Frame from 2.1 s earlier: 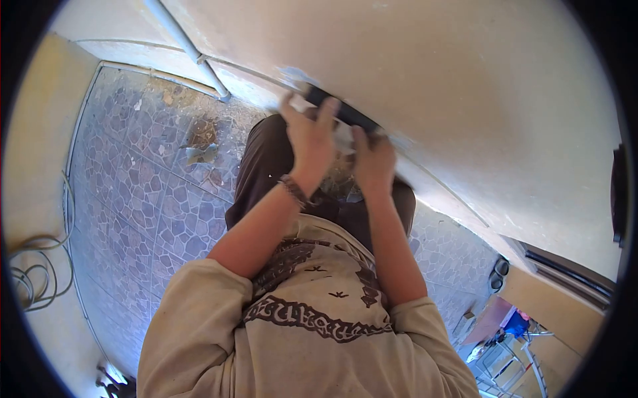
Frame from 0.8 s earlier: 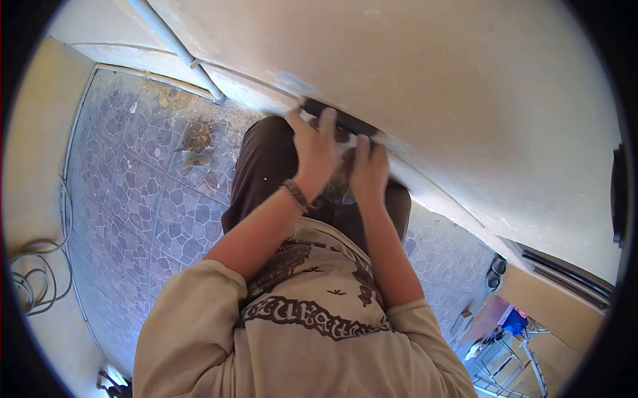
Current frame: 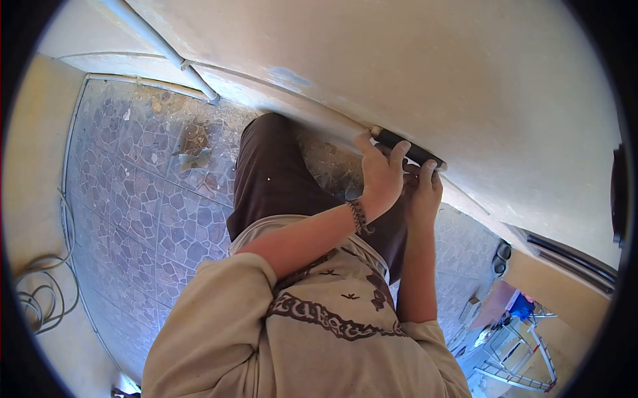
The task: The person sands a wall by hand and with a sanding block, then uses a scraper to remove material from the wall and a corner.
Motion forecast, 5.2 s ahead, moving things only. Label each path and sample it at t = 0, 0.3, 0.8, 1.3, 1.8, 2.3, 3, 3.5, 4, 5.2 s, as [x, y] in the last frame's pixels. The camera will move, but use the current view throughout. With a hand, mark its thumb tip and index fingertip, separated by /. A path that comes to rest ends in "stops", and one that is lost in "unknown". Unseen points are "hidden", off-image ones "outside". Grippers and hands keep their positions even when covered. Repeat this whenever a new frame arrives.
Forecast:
wooden sanding block wrapped in black sandpaper: [409, 149] [332, 111] [348, 120] [362, 131] [380, 141] [389, 150] [378, 142] [375, 140] [375, 140] [410, 157]
left hand: [399, 143]/[372, 131] [322, 104]/[297, 98] [339, 114]/[315, 105] [362, 129]/[337, 117] [368, 131]/[347, 124] [382, 143]/[361, 132] [372, 133]/[354, 130] [363, 129]/[344, 126] [363, 129]/[348, 125] [396, 144]/[385, 138]
right hand: [432, 158]/[412, 158] [352, 121]/[341, 128] [370, 127]/[369, 127] [379, 137]/[383, 143] [395, 148]/[384, 151] [407, 156]/[395, 157] [404, 150]/[389, 153] [396, 146]/[383, 149] [402, 148]/[382, 148] [430, 163]/[410, 163]

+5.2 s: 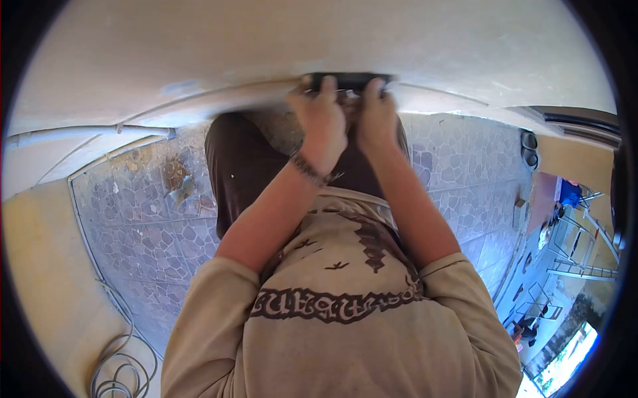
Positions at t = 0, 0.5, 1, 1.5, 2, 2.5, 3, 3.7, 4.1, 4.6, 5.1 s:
wooden sanding block wrapped in black sandpaper: [348, 83] [361, 83] [354, 83] [402, 82] [445, 91] [489, 77] [490, 66] [538, 101] [565, 42] hidden hidden
left hand: [321, 78]/[311, 79] [338, 82]/[319, 78] [285, 69]/[261, 32] unknown
right hand: [374, 77]/[356, 89] [385, 79]/[364, 87] [388, 81]/[368, 86] [429, 89]/[417, 84] [469, 95]/[449, 90] [509, 82]/[490, 86] [496, 55]/[505, 75] [558, 111]/[548, 102] [570, 48]/[568, 53] unknown

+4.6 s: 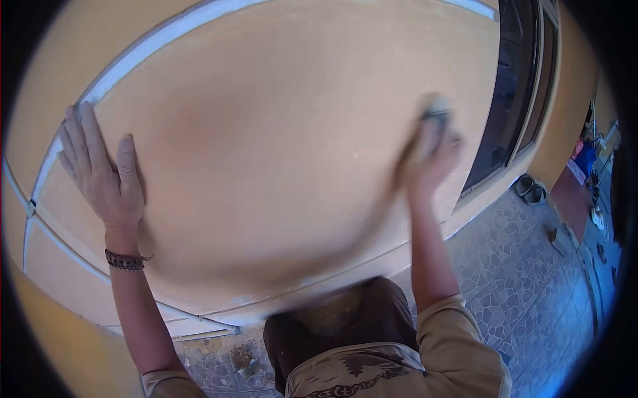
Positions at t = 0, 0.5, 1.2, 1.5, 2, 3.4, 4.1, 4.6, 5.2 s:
wooden sanding block wrapped in black sandpaper: [429, 127] [464, 120] [315, 179] [462, 150] [397, 202] [380, 269] [385, 267] [394, 264] [396, 259]
left hand: [131, 131]/[93, 96] [140, 155]/[101, 127] [193, 162]/[147, 131] [199, 213]/[158, 188] [199, 223]/[159, 201] [235, 232]/[190, 218] [347, 272]/[356, 254] [373, 282]/[383, 266] [376, 291]/[382, 273]
right hand: [421, 126]/[430, 121] [473, 103]/[475, 108] [348, 162]/[373, 134] [471, 137]/[472, 139] [401, 206]/[429, 202] [403, 264]/[406, 264] [409, 263]/[410, 263] [412, 262]/[416, 263] [412, 257]/[416, 261]

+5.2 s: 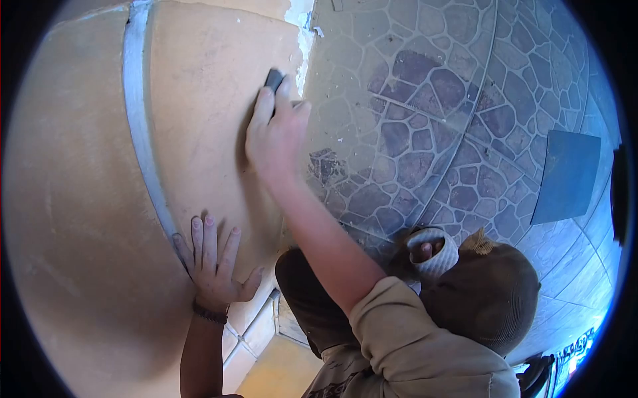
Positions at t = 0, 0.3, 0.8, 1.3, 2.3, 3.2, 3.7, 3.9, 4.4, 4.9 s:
wooden sanding block wrapped in black sandpaper: [266, 105] [259, 122] [289, 91] [266, 138] hidden [361, 71] stops
worn folded piece of sandpaper: [316, 307] [316, 307] [316, 307] [316, 307] [316, 307] [316, 307] [316, 306] [310, 300] [330, 155] [294, 93]
right hand: [265, 96]/[291, 80] [260, 109]/[282, 94] [290, 75]/[308, 72] [265, 119]/[287, 102] unknown

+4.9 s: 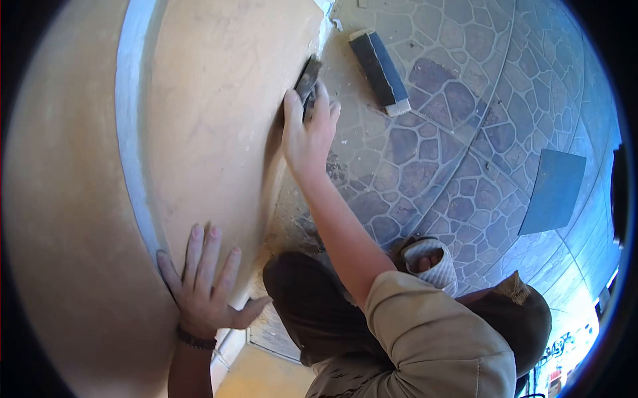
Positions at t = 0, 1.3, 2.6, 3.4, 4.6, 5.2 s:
worn folded piece of sandpaper: [308, 84] [302, 63] [299, 99] [301, 89] [297, 79] [295, 99]
right hand: [295, 102]/[320, 83] [274, 64]/[318, 37] [268, 100]/[311, 59] [268, 115]/[307, 77] [249, 113]/[305, 78] [257, 140]/[306, 97]

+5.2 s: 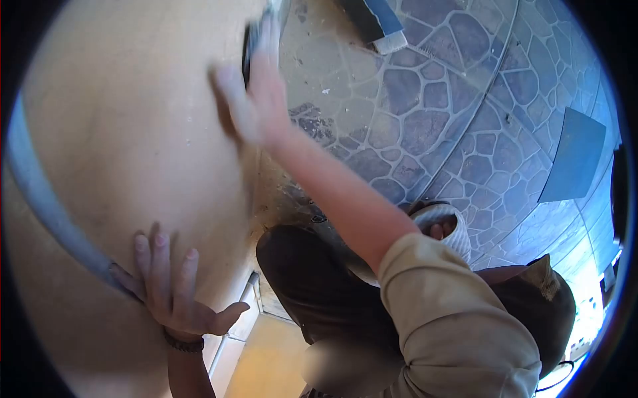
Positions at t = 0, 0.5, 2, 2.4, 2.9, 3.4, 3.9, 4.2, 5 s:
worn folded piece of sandpaper: [255, 48] [231, 107] [239, 153] [242, 120] [259, 36] [240, 168] [225, 154] [245, 171] [225, 245]
left hand: [243, 305]/[187, 247] [242, 304]/[182, 246] [238, 303]/[183, 253] [240, 304]/[185, 253] [244, 308]/[185, 252] [243, 293]/[184, 244] [238, 298]/[181, 251] [230, 308]/[172, 265] [212, 357]/[183, 334]
right hand: [205, 107]/[265, 42] [185, 145]/[240, 70] [208, 181]/[247, 112] [205, 147]/[252, 77] [199, 87]/[264, 27] [211, 147]/[251, 108] [212, 135]/[240, 101] [231, 155]/[247, 135] [233, 216]/[173, 213]

